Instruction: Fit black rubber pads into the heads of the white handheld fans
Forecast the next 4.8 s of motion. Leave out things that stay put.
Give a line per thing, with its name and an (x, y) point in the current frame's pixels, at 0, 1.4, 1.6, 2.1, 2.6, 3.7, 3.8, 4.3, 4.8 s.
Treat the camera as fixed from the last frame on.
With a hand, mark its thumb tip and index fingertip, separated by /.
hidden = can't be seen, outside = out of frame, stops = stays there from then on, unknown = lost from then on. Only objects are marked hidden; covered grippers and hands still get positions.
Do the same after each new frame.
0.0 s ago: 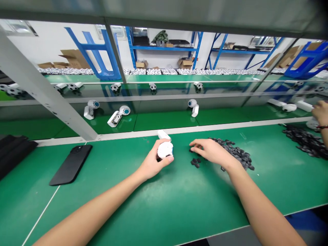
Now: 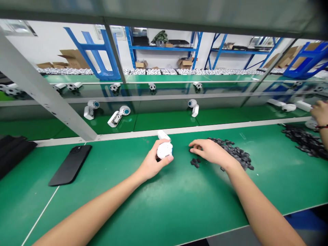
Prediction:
white handheld fan: (164, 146) (162, 146) (165, 146) (165, 145) (165, 144) (152, 132) (148, 124) (153, 121) (158, 118)
white handheld fan: (91, 109) (91, 109) (91, 109) (91, 109) (91, 109) (91, 109) (91, 109) (91, 109) (174, 102)
black rubber pad: hidden hidden hidden (193, 162) (177, 159) hidden hidden hidden hidden
left hand: (173, 157)/(169, 142) (179, 168)/(176, 155) (176, 164)/(177, 158) (174, 159)/(169, 139) (174, 162)/(172, 148) (163, 143)/(161, 139) (155, 134)/(152, 131) (145, 110)/(138, 104) (170, 106)/(167, 105)
right hand: (192, 150)/(190, 149) (169, 163)/(180, 165) (184, 150)/(182, 159) (193, 163)/(195, 162) (178, 159)/(179, 162) (186, 142)/(182, 146) (192, 138)/(188, 142) (192, 160)/(195, 160) (188, 147)/(184, 141)

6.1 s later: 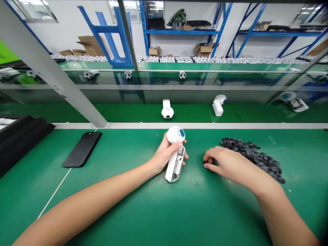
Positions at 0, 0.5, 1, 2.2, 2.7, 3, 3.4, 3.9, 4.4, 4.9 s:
white handheld fan: (175, 154) (178, 156) hidden (178, 162) (179, 161) (176, 161) (174, 161) (182, 147) (183, 149) (181, 143)
black rubber pad: hidden (204, 158) (189, 150) hidden (189, 154) (188, 153) hidden hidden hidden hidden
black rubber pad: hidden hidden hidden hidden hidden (211, 167) (206, 162) (193, 154) (195, 154) hidden
right hand: (208, 164)/(207, 165) (206, 160)/(209, 167) (190, 153)/(191, 155) (188, 153)/(187, 137) (197, 144)/(193, 140) (211, 167)/(213, 168) (208, 162)/(208, 166) (194, 155)/(196, 159) (193, 156)/(203, 160) (212, 144)/(208, 150)

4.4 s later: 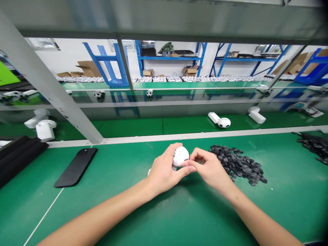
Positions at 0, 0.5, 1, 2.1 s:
white handheld fan: (177, 159) (175, 154) (177, 156) (171, 155)
black rubber pad: hidden hidden (203, 166) (181, 165)
left hand: (195, 169)/(182, 147) (187, 157)/(183, 147) (186, 171)/(183, 147) (188, 174)/(178, 150)
right hand: (184, 163)/(193, 166) (200, 151)/(198, 157) (201, 162)/(204, 164) (178, 168)/(189, 172)

